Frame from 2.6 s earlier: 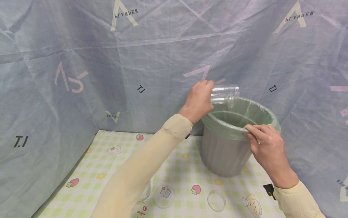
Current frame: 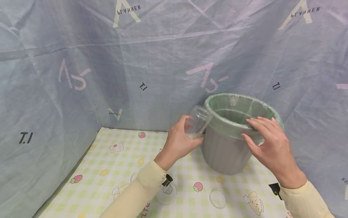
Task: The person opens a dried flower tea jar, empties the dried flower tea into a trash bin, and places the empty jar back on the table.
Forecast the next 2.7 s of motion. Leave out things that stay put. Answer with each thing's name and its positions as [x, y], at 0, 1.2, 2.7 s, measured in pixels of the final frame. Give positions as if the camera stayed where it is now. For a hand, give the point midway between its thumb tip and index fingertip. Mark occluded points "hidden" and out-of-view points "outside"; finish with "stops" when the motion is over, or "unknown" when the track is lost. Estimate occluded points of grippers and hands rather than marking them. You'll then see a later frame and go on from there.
clear plastic jar: [197, 122] [198, 150] [201, 179]
left hand: [198, 129] [202, 158] [203, 187]
right hand: [247, 128] [248, 132] [245, 140]

